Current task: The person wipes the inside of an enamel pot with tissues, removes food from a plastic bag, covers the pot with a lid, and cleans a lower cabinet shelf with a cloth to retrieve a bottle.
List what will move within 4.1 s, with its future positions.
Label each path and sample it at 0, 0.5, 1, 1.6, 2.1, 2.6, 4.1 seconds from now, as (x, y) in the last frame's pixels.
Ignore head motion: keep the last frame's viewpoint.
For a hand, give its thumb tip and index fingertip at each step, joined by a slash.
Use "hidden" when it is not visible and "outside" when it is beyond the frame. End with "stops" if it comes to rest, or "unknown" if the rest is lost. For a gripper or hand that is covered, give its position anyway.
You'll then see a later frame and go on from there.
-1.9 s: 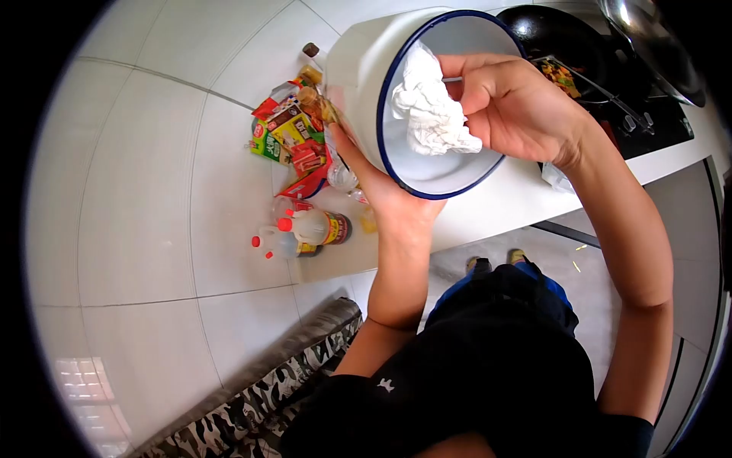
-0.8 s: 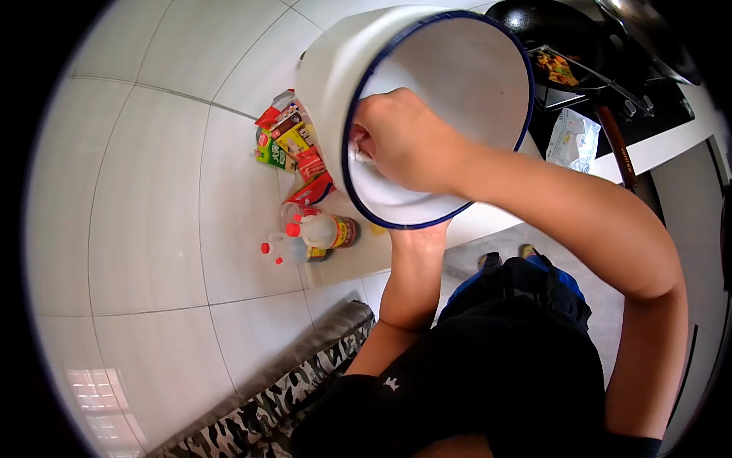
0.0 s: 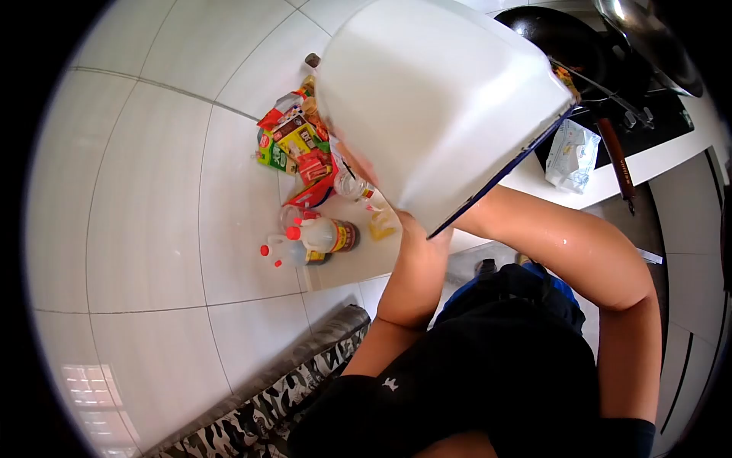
white enamel pot with blue rim: (440, 109) (450, 96) (429, 107) (421, 108) (420, 114) (419, 110) (398, 115)
crumpled white tissue: (367, 173) (372, 161) (376, 150) (365, 148) (364, 141) (363, 134) (357, 153)
left hand: (368, 151)/(372, 124) (342, 128)/(395, 89) (361, 133)/(389, 98) (354, 149)/(388, 105) (367, 162)/(405, 114) (361, 154)/(405, 110) (350, 144)/(382, 107)
right hand: (367, 164)/(351, 135) (404, 141)/(389, 123) (391, 139)/(378, 131) (376, 136)/(363, 135) (365, 118)/(364, 118) (377, 136)/(374, 128) (367, 141)/(362, 137)

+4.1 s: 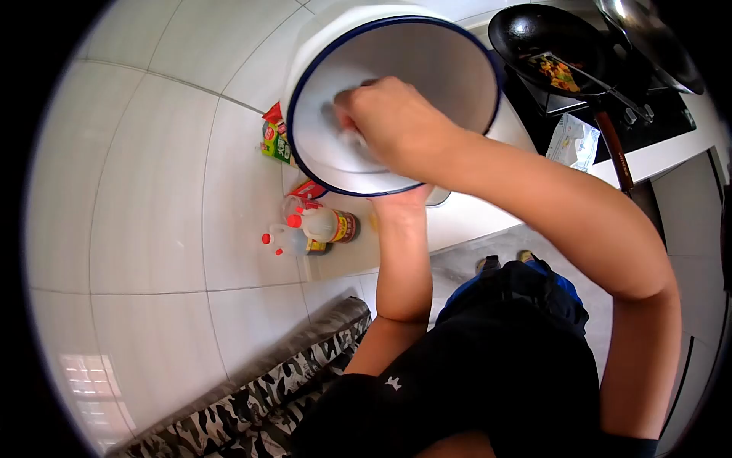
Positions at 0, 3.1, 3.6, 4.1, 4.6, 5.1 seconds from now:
white enamel pot with blue rim: (393, 101) (437, 88) (421, 84) (431, 86) (415, 90) (389, 109)
crumpled white tissue: (353, 136) (362, 97) (349, 104) (360, 123) (371, 142) (381, 159)
left hand: (348, 128)/(378, 93) (374, 109)/(415, 78) (368, 118)/(411, 83) (387, 125)/(411, 92) (328, 136)/(371, 92) (351, 131)/(382, 107)
right hand: (364, 125)/(359, 121) (385, 102)/(373, 85) (356, 102)/(348, 95) (360, 106)/(347, 91) (401, 131)/(394, 122) (398, 147)/(389, 147)

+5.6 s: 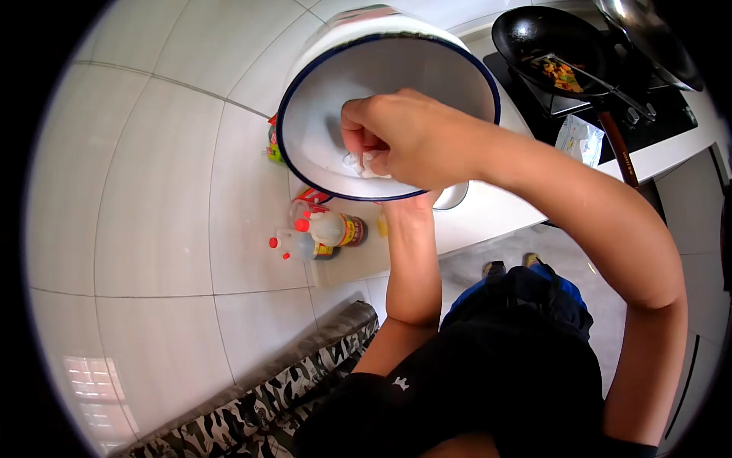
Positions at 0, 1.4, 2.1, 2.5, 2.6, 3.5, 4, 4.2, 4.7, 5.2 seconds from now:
white enamel pot with blue rim: (389, 106) (412, 97) (426, 87) (382, 98) (379, 99) (433, 98) (431, 86) (377, 97) (402, 102) (442, 100)
crumpled white tissue: (366, 164) (328, 147) (350, 94) (317, 144) (319, 149) (374, 106) (375, 128) (570, 205) (570, 254) (556, 201)
left hand: (363, 133)/(392, 102) (383, 129)/(414, 99) (371, 130)/(414, 89) (369, 137)/(402, 103) (371, 138)/(402, 106) (371, 118)/(398, 88) (375, 112)/(405, 81) (373, 123)/(405, 91) (334, 190)/(381, 136) (341, 194)/(395, 132)
right hand: (376, 150)/(364, 138) (346, 146)/(332, 122) (361, 92)/(360, 73) (327, 136)/(323, 131) (326, 142)/(319, 134) (387, 107)/(378, 101) (416, 131)/(400, 124) (565, 228)/(585, 210) (575, 259)/(568, 231) (566, 220)/(555, 172)

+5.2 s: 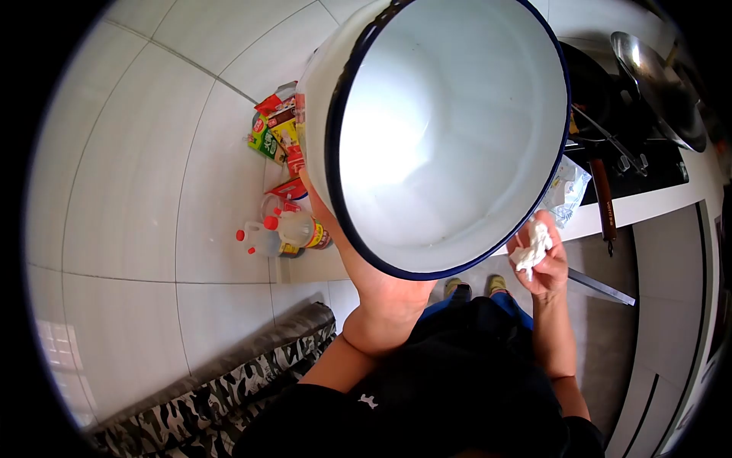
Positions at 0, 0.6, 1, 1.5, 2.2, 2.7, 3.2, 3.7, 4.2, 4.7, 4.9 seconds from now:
white enamel pot with blue rim: (437, 132) (440, 136) (429, 139) (422, 132) (407, 123) (387, 125) (354, 134) (344, 156) (406, 159) (501, 190) (499, 188)
crumpled white tissue: (532, 247) (487, 188) (442, 139) (372, 79) (364, 112) (329, 102) (362, 134) (393, 165) (419, 195) hidden hidden
left hand: (314, 215)/(380, 157) (329, 181)/(389, 132) (320, 181)/(368, 132) (318, 176)/(370, 136) (305, 165)/(360, 126) (288, 175)/(336, 132) (279, 169)/(315, 135) (260, 175)/(296, 136) (325, 151)/(366, 116) (435, 189)/(484, 176) (455, 214)/(484, 204)
right hand: (538, 267)/(536, 218) (479, 136)/(472, 115) (372, 171)/(350, 155) (390, 97)/(376, 86) (385, 101)/(361, 77) (344, 106)/(331, 86) (334, 133)/(324, 131) (342, 140)/(343, 128) (425, 182)/(433, 175) (519, 239)/(519, 228) (521, 233)/(519, 224)

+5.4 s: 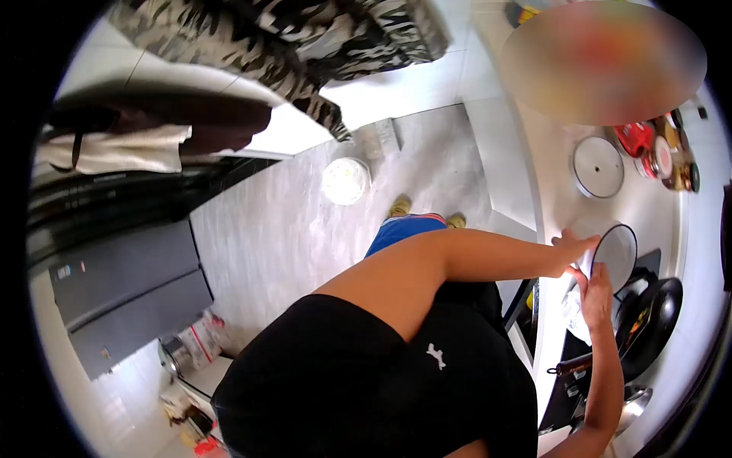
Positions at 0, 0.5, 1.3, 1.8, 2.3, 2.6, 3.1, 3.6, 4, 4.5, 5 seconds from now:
white cabinet door with black edge: (492, 155) (492, 155) (492, 155) (492, 136) (432, 134) (408, 115) (392, 104) (411, 86) stops
clear plastic bag of flour: hidden hidden hidden hidden (508, 101) (508, 101) (508, 101) (507, 89) (501, 83) (438, 117) (537, 175)
left hand: (598, 238)/(576, 238) (440, 209)/(447, 207) (304, 238)/(304, 233) (362, 215)/(365, 210) (369, 211)/(373, 184) (358, 176)/(358, 152) (332, 148)/(318, 139) (376, 154)/(377, 140) (391, 161)/(395, 148) (414, 157)/(419, 113) (477, 123)/(493, 116)
right hand: (578, 273)/(592, 272) (445, 185)/(442, 181) (444, 186)/(450, 184) (536, 223)/(540, 215) (416, 195)/(417, 193) (367, 157)/(358, 146) (518, 129)/(546, 116) (537, 99)/(540, 97) (519, 81)/(522, 81) (450, 139)/(447, 131) (585, 241)/(601, 218)

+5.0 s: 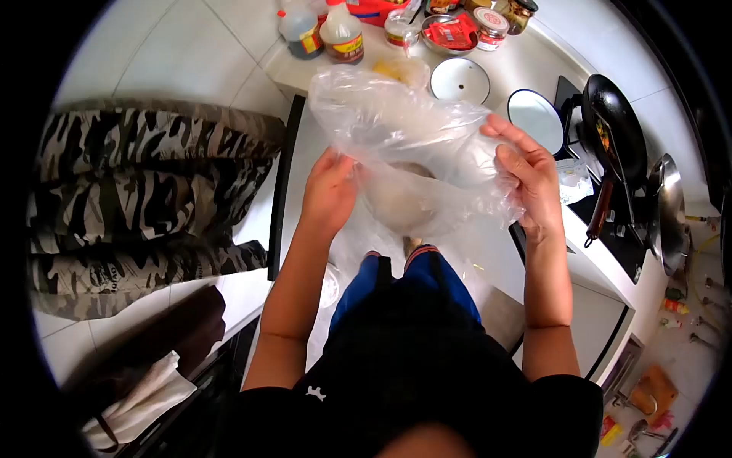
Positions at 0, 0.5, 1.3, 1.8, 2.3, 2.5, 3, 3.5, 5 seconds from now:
clear plastic bag of flour: (412, 155) (462, 93) (452, 76) (448, 80) (444, 69) (445, 64) (448, 53) (431, 46) (395, 46)
small steel bowl: (404, 197) (454, 94) (443, 88) (442, 106) (442, 103) (441, 102) (449, 78) (435, 71) (381, 70)
left hand: (345, 163)/(350, 146) (399, 88)/(400, 80) (429, 53)/(423, 35) (390, 43)/(408, 41) (417, 43)/(432, 9) (417, 43)/(434, 7) (418, 31)/outside (399, 16)/outside (361, 50)/(367, 21)
right hand: (494, 152)/(488, 122) (509, 127)/(521, 85) (473, 108)/(470, 101) (465, 121)/(471, 123) (465, 115)/(469, 101) (465, 109)/(468, 99) (472, 92)/(472, 89) (465, 78)/(465, 82) (401, 79)/(400, 74)

